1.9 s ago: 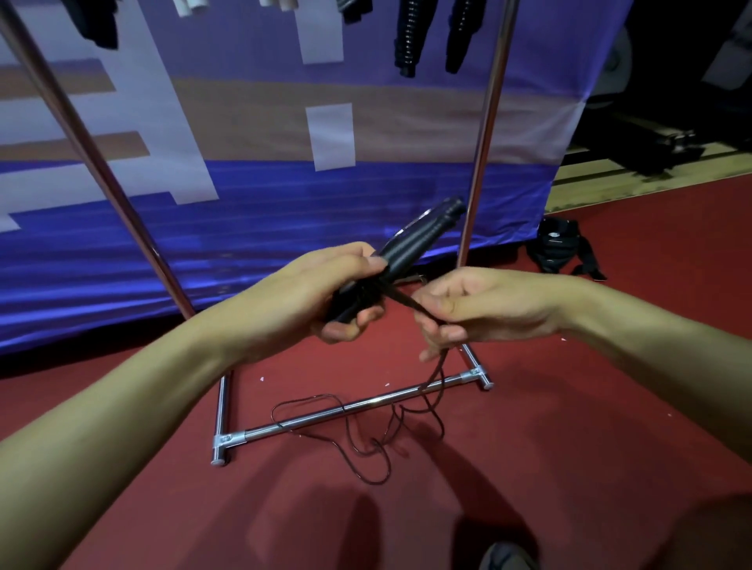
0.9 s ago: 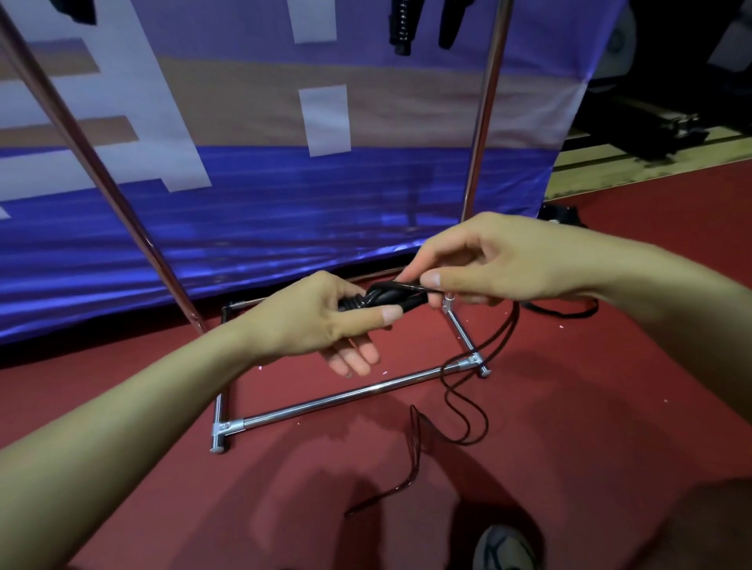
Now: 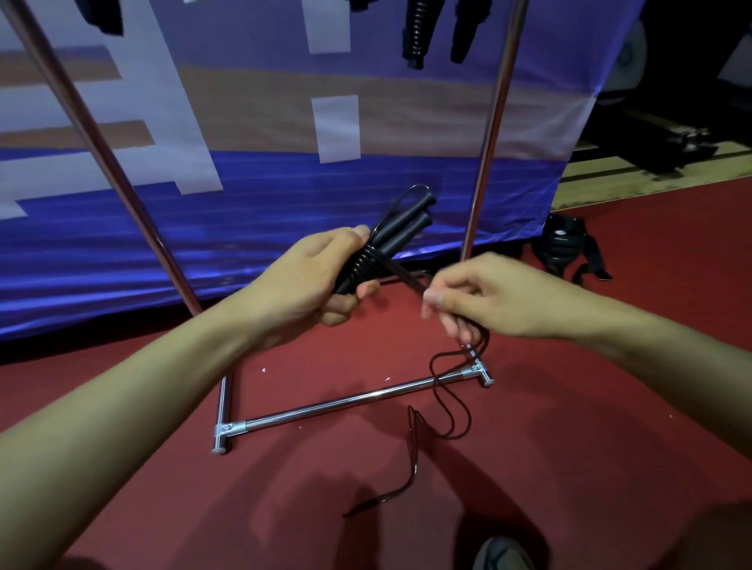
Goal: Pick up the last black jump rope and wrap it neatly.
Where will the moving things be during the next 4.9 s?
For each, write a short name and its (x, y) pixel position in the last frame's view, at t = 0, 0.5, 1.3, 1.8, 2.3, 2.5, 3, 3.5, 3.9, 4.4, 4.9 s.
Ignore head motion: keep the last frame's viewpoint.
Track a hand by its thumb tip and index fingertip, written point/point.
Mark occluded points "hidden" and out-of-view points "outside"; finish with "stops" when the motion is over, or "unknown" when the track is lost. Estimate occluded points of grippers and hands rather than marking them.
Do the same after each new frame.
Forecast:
black jump rope: (374, 251) (408, 337) (372, 311) (370, 278) (374, 298) (380, 343) (364, 301) (361, 291) (376, 303) (389, 343) (374, 324)
left hand: (367, 230)/(377, 265) (411, 361)/(392, 372) (381, 266)/(399, 323) (380, 251)/(396, 278) (389, 326)/(349, 338) (388, 377)/(392, 375) (395, 316)/(401, 321) (382, 260)/(382, 294) (397, 282)/(377, 306) (415, 370)/(418, 368) (395, 282)/(412, 319)
right hand: (426, 298)/(430, 316) (425, 359)/(443, 359) (407, 318)/(380, 308) (411, 342)/(419, 360) (433, 313)/(433, 339) (418, 303)/(435, 329) (397, 302)/(364, 290) (401, 314)/(403, 338) (424, 320)/(421, 360) (404, 318)/(408, 318) (420, 306)/(373, 281)

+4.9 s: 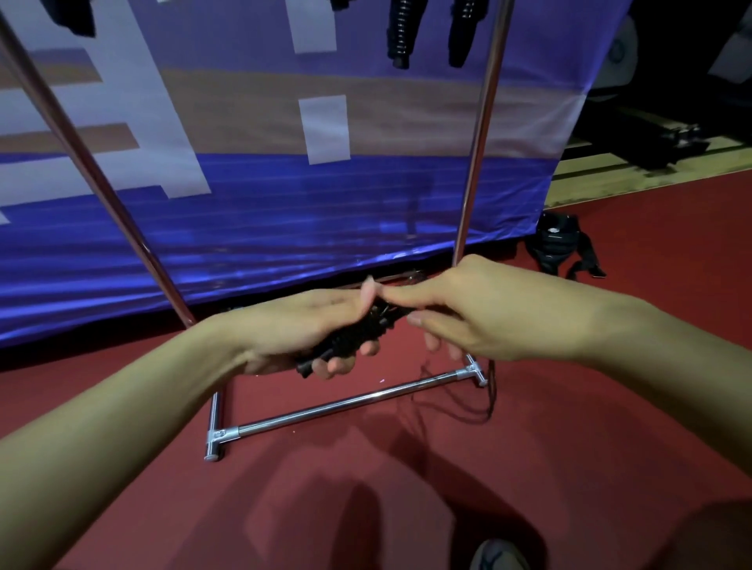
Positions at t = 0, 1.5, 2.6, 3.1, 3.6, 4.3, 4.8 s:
black jump rope: (358, 330) (374, 341) (347, 294) (355, 302) (361, 346) (362, 319) (351, 307)
left hand: (379, 287)/(398, 324) (402, 371)/(396, 368) (361, 236)/(377, 289) (383, 257)/(379, 291) (409, 328)/(401, 364) (409, 318)/(408, 322) (392, 256)/(394, 295)
right hand: (406, 311)/(356, 286) (417, 326)/(410, 320) (396, 308)/(378, 320) (399, 316)/(407, 339) (408, 326)/(403, 322) (405, 302)/(413, 304) (405, 296)/(396, 258)

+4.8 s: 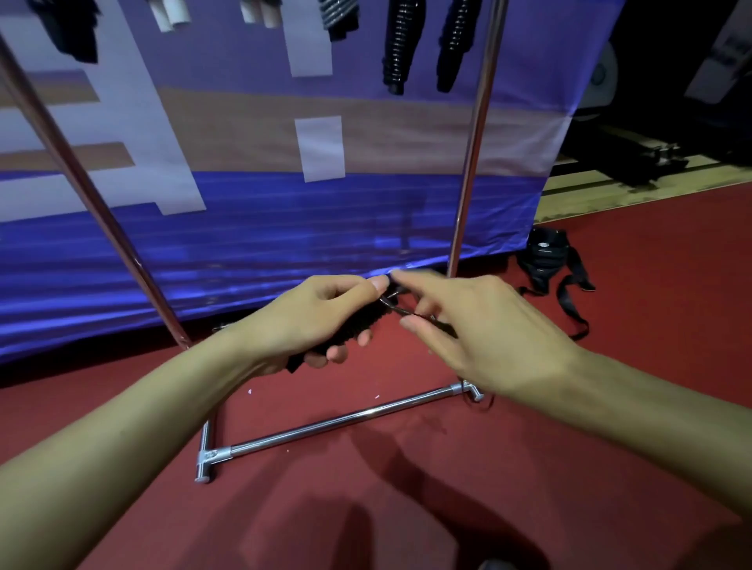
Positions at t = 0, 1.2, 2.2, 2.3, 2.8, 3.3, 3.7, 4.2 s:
black jump rope: (350, 328) (370, 334) (384, 334) (394, 341) (375, 317) (367, 307) (358, 313) (369, 372)
left hand: (391, 277)/(392, 315) (355, 260)/(371, 308) (387, 277)/(388, 308) (408, 318)/(405, 322) (401, 270)/(400, 317) (395, 267)/(391, 293) (386, 265)/(397, 307) (404, 406)/(372, 404)
right hand: (404, 316)/(395, 279) (406, 330)/(403, 346) (406, 324)/(406, 342) (411, 328)/(413, 329) (420, 281)/(402, 288) (418, 286)/(405, 326) (405, 304)/(404, 329) (419, 359)/(415, 361)

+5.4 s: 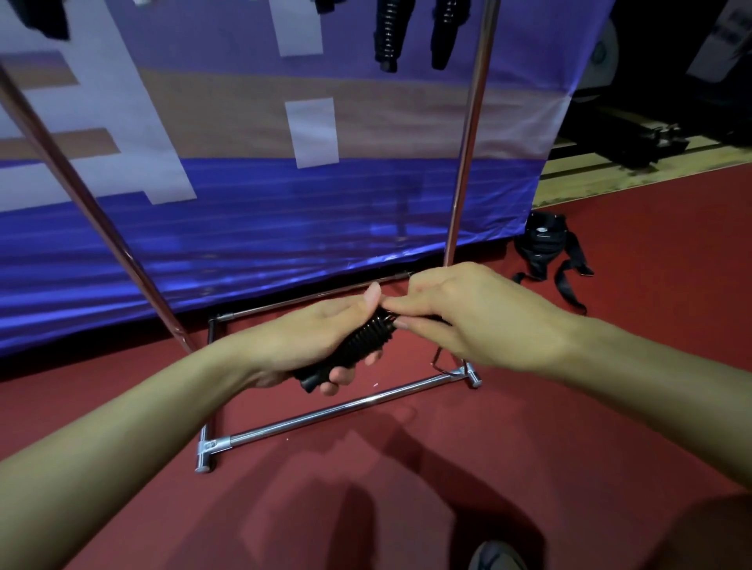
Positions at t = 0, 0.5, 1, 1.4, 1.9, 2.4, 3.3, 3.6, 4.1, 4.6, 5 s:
black jump rope: (356, 343) (358, 333) (369, 343) (385, 369) (391, 369) (379, 366) (347, 334) (349, 312) (351, 326) (378, 353) (379, 351)
left hand: (386, 286)/(394, 334) (388, 288)/(384, 310) (420, 357)/(398, 363) (421, 401)/(387, 400) (435, 408)/(379, 390) (409, 405)/(377, 394) (407, 294)/(401, 306) (382, 250)/(393, 281) (399, 280)/(387, 297) (431, 378)/(404, 398) (428, 373)/(428, 353)
right hand: (395, 315)/(381, 308) (413, 332)/(412, 358) (415, 334)/(414, 345) (408, 355)/(431, 358) (414, 354)/(421, 361) (411, 362)/(442, 396) (400, 292)/(383, 278) (410, 277)/(389, 249) (414, 311)/(414, 320) (415, 340)/(416, 339) (399, 330)/(409, 333)

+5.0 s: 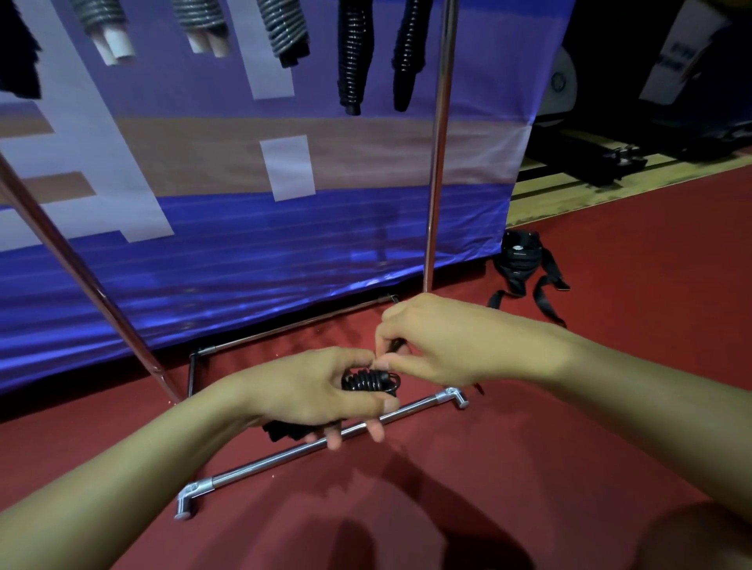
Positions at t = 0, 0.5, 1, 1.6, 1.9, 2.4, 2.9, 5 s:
black jump rope: (353, 383) (346, 367) (322, 388) (325, 357) (322, 361) (327, 338) (330, 336) (318, 378)
left hand: (400, 403)/(402, 382) (392, 377)/(396, 358) (380, 352)/(386, 354) (362, 298)/(355, 322) (367, 309)/(358, 331) (362, 342)/(348, 340) (366, 337)/(349, 335) (374, 324)/(380, 351)
right hand: (372, 361)/(382, 363) (378, 330)/(365, 337) (370, 336)/(343, 321) (378, 342)/(385, 360) (399, 346)/(395, 367) (432, 279)/(417, 283) (432, 237)/(413, 254) (376, 313)/(403, 324)

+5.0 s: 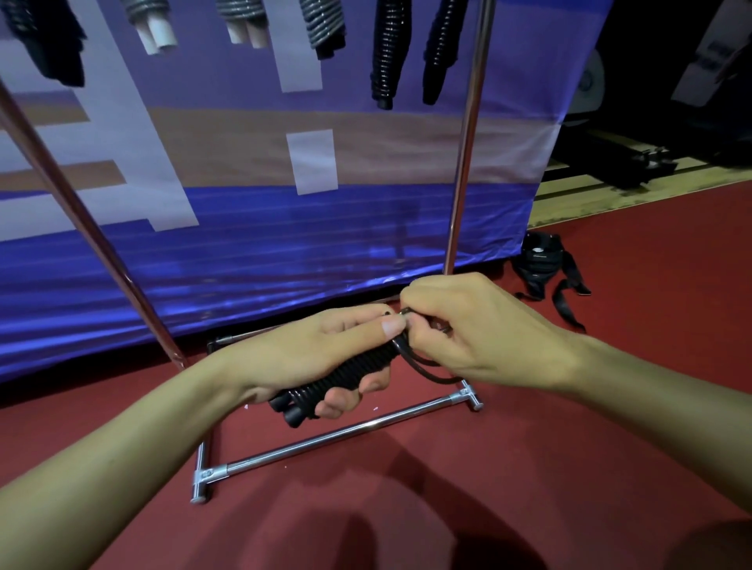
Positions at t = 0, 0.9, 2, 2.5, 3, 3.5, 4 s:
black jump rope: (347, 374) (346, 367) hidden hidden (376, 362) (369, 351) (373, 365)
left hand: (407, 322)/(410, 350) (396, 321)/(394, 339) unknown
right hand: (406, 310)/(434, 323) (414, 325)/(374, 284) unknown

